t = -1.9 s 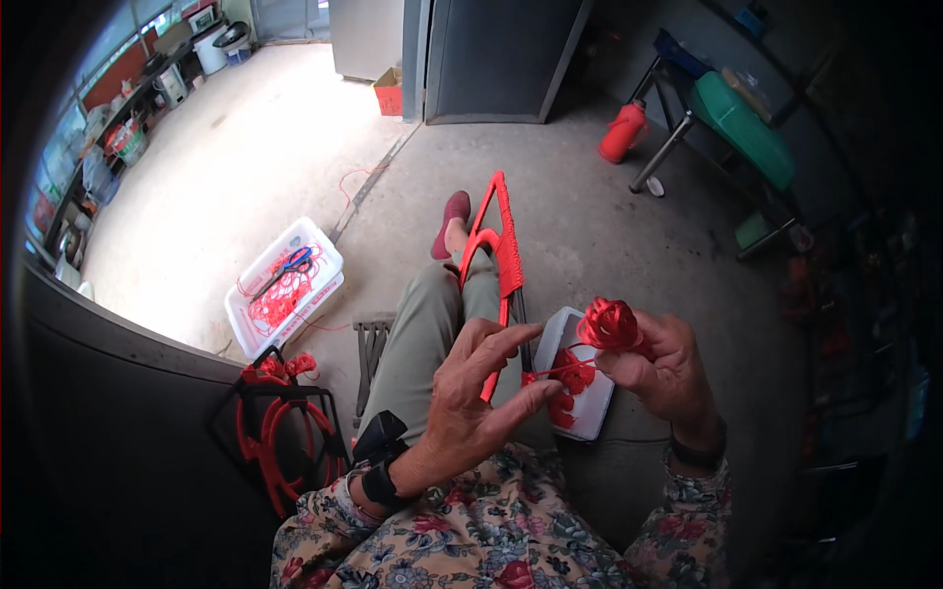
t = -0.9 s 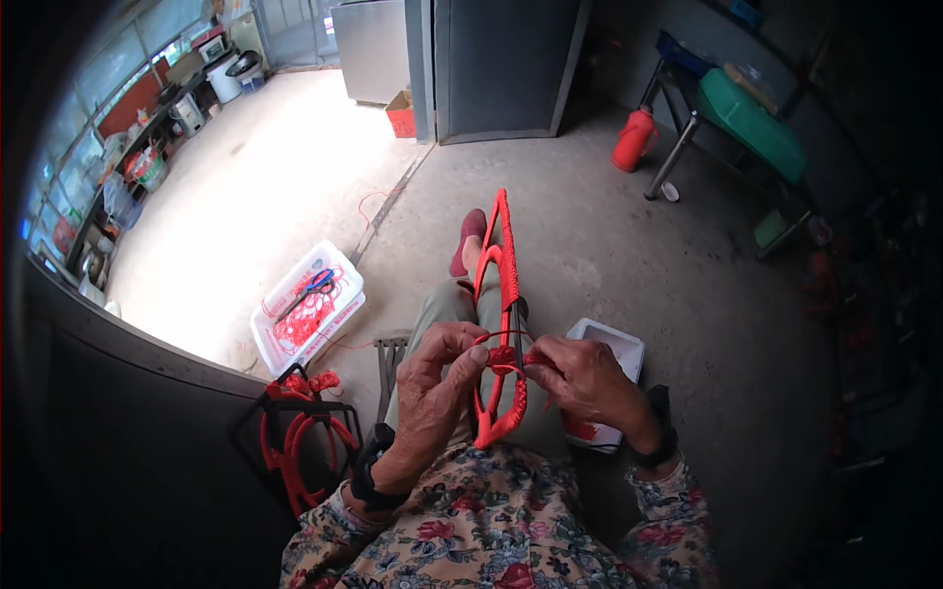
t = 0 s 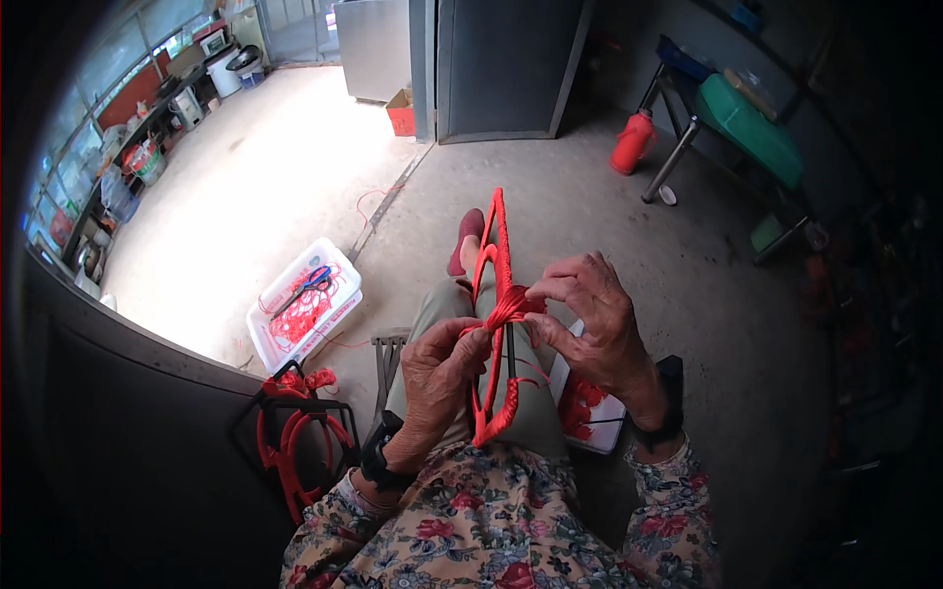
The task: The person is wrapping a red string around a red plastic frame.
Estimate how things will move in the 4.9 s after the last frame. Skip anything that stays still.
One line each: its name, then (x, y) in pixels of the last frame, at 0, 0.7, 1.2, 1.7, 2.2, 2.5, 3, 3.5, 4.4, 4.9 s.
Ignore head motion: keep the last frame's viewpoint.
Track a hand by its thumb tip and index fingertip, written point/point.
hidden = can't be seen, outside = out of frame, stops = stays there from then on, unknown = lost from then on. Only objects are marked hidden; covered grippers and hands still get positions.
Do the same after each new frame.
red string bundle: (508, 308) (632, 309) (646, 414) (459, 485) (392, 517) (426, 536) (563, 366) (522, 360) (734, 311) (727, 412)
left hand: (485, 332)/(490, 326) (517, 377)/(524, 374) (531, 401)/(532, 382) (531, 407)/(522, 381) (536, 404)/(520, 377) (528, 394)/(508, 364) (486, 333)/(499, 348) (510, 356)/(512, 360) (483, 347)/(509, 358) (518, 366)/(534, 376)
right hand: (531, 321)/(536, 299) (633, 320)/(624, 314) (650, 423)/(653, 402) (468, 511)/(472, 479) (416, 523)/(430, 496) (435, 533)/(439, 506) (574, 372)/(578, 340) (538, 368)/(540, 356) (727, 328)/(704, 344) (724, 410)/(715, 409)

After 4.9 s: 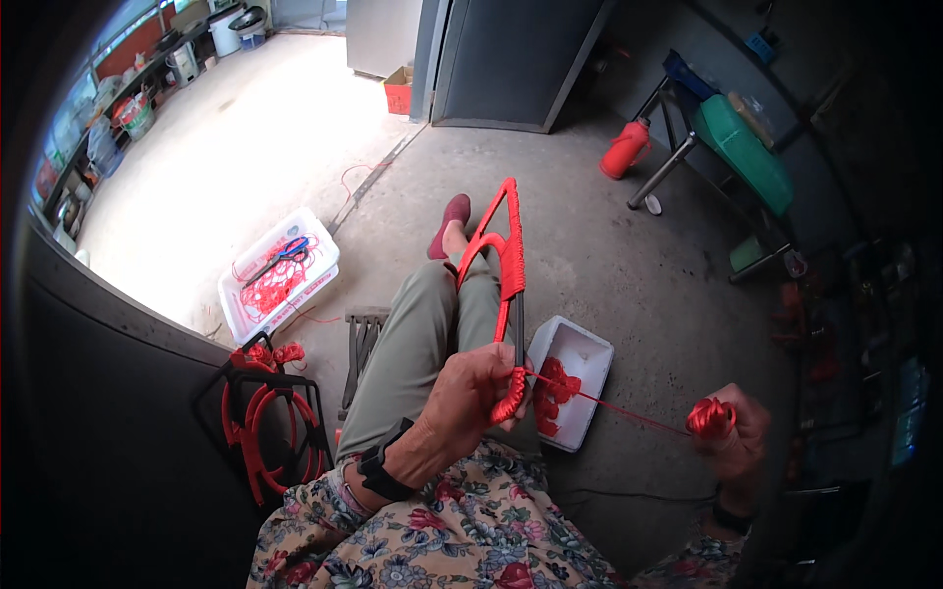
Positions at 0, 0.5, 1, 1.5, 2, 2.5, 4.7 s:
red string bundle: (712, 420) (520, 311) (476, 305) (608, 318) (630, 379) (498, 406) (748, 333)
left hand: (506, 359)/(520, 370) (481, 337)/(474, 310) (488, 342)/(488, 341) (508, 364)/(517, 365) (529, 395)/(530, 377) (529, 408)/(526, 368) (476, 338)/(522, 361)
right hand: (711, 417)/(699, 416) (557, 307)/(555, 293) (526, 349)/(524, 327) (597, 317)/(588, 307) (637, 393)/(631, 385) (492, 427)/(476, 405) (755, 347)/(730, 358)

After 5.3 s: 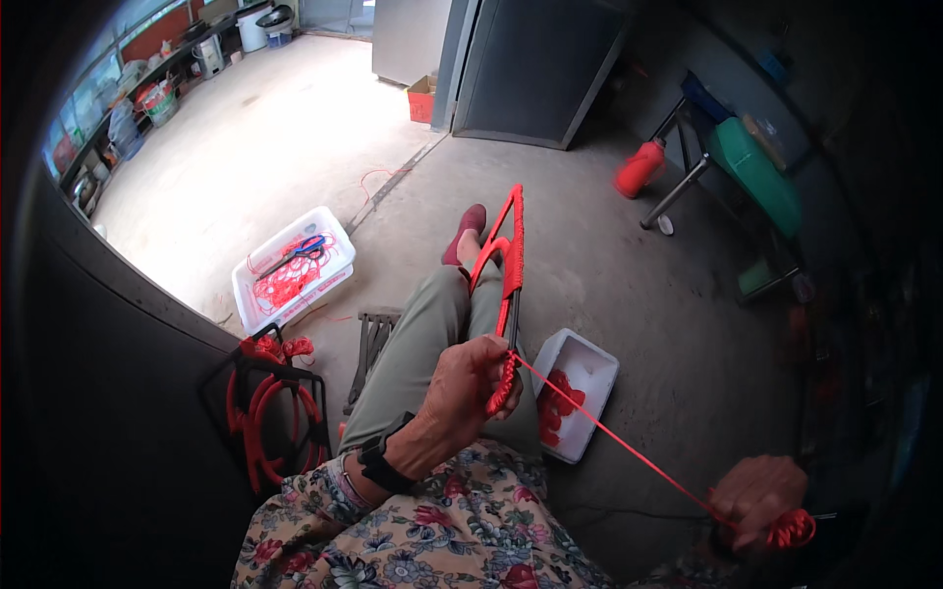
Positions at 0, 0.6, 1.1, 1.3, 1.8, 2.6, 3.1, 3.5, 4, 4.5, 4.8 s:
red string bundle: (788, 527) (828, 505) (543, 285) (531, 282) (496, 296) (694, 436) (702, 329) (551, 370) (545, 358) (496, 314) (508, 321)
left hand: (502, 336)/(512, 356) (501, 347)/(512, 357) (515, 299)/(509, 270) (506, 290)/(508, 278) (503, 334)/(504, 333) (530, 377)/(532, 366) (550, 392)/(540, 365) (527, 373)/(516, 335) (493, 339)/(494, 340) (479, 317)/(478, 318) (481, 305)/(483, 304)
right hand: (734, 553)/(744, 535) (782, 517)/(779, 505) (559, 302)/(565, 274) (528, 302)/(532, 274) (520, 350)/(521, 325) (673, 441)/(683, 427) (704, 368)/(679, 420) (501, 451)/(498, 439) (560, 366)/(567, 351) (543, 325)/(546, 298) (518, 333)/(519, 308)

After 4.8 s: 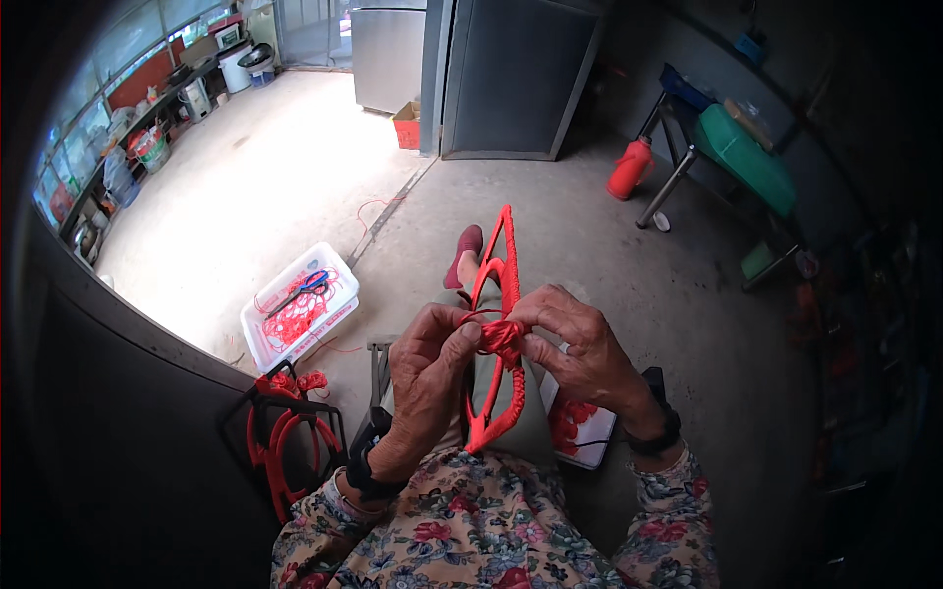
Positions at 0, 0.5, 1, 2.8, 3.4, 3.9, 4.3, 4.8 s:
red string bundle: (502, 339) (720, 360) (648, 420) (759, 350) (718, 115) (402, 158) (576, 422) (513, 359)
left hand: (475, 327)/(477, 325) (541, 390)/(548, 380) (547, 396)/(541, 376) (533, 382)/(538, 378) (533, 387)/(534, 380) (513, 375)/(517, 374) (493, 337)/(499, 349) (500, 350)/(494, 357)
right hand: (514, 348)/(512, 325) (724, 375)/(710, 384) (661, 445)/(649, 450) (772, 361)/(736, 383) (744, 144)/(714, 124) (550, 163)/(345, 251) (599, 423)/(575, 408) (513, 361)/(511, 351)

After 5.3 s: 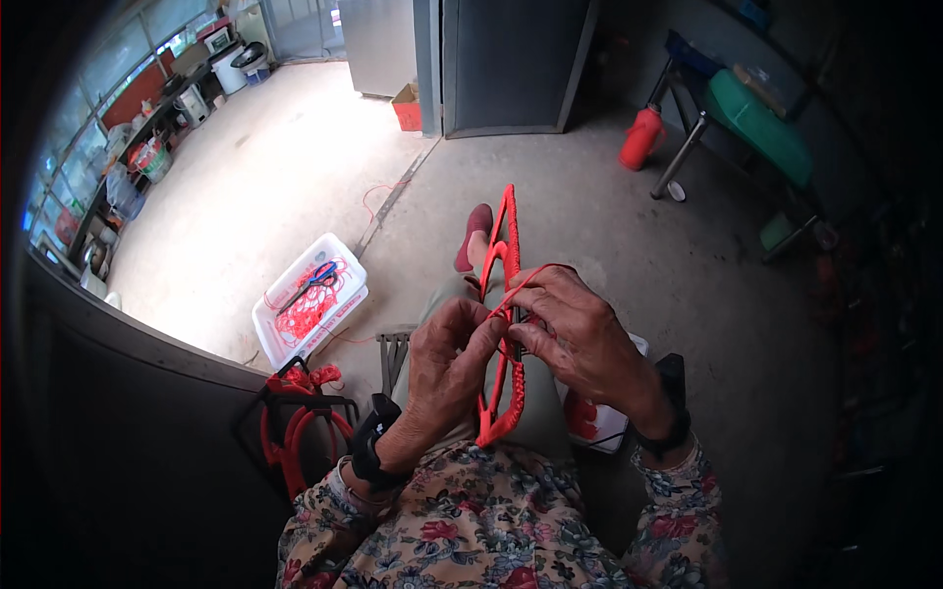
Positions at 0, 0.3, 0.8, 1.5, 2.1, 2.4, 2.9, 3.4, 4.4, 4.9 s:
red string bundle: (514, 315) (516, 319) (660, 282) (730, 391) (765, 244) (793, 301) (695, 242) (519, 309) (528, 341) (677, 260)
left hand: (500, 322)/(493, 328) (494, 324)/(487, 325) (489, 330)/(501, 340) (527, 352)/(526, 373) (526, 359)/(551, 377) (523, 363)/(535, 384) (494, 364)/(523, 382) (510, 330)/(500, 304) (502, 352)/(506, 347) (542, 367)/(561, 372)
right hand: (525, 324)/(519, 296) (510, 338)/(500, 308) (691, 263)/(650, 275) (732, 391)/(719, 387) (785, 246)/(753, 247) (803, 308)/(771, 303) (709, 245)/(676, 221) (528, 316)/(520, 283) (557, 361)/(558, 340) (700, 262)/(668, 266)

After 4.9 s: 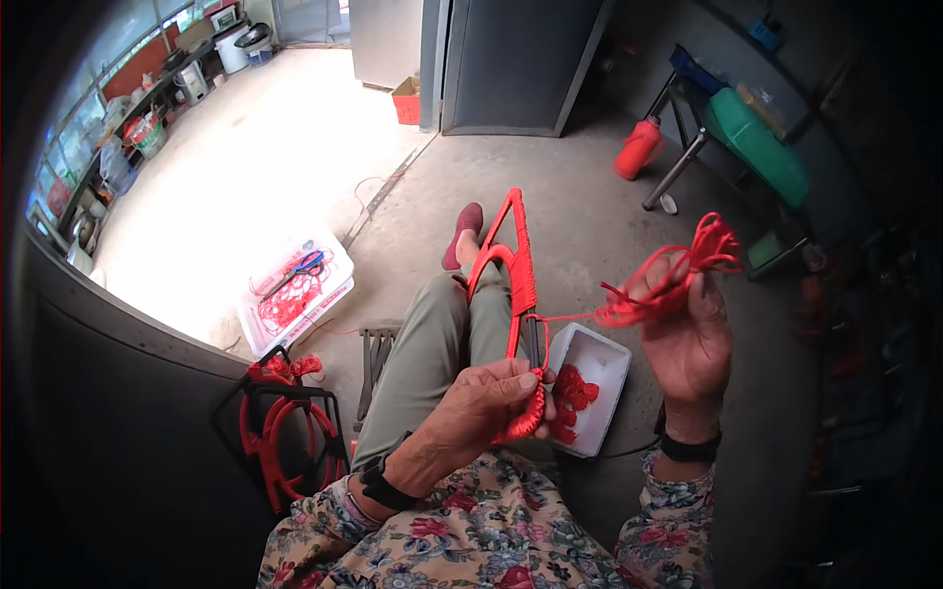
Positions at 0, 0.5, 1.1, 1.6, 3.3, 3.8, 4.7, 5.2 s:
red string bundle: (678, 277) (681, 237) (623, 258) (503, 349) (757, 382) (786, 414) (705, 365) (602, 318)
red string-wrapped plastic frame: (510, 305) (515, 308) (492, 304) (497, 301) (516, 325) (514, 323) (520, 328) (523, 328)
left hand: (534, 373)/(552, 379) (558, 385)/(564, 381) (501, 323)/(506, 333) (493, 347)/(487, 355) (547, 350)/(573, 365) (577, 366)/(591, 384) (588, 375)/(591, 400) (590, 393)/(599, 396)
right hand: (700, 281)/(668, 282) (693, 274)/(666, 322) (629, 290)/(618, 239) (518, 363)/(521, 350) (723, 411)/(734, 404) (767, 428)/(773, 430) (702, 365)/(700, 378) (589, 324)/(582, 349)

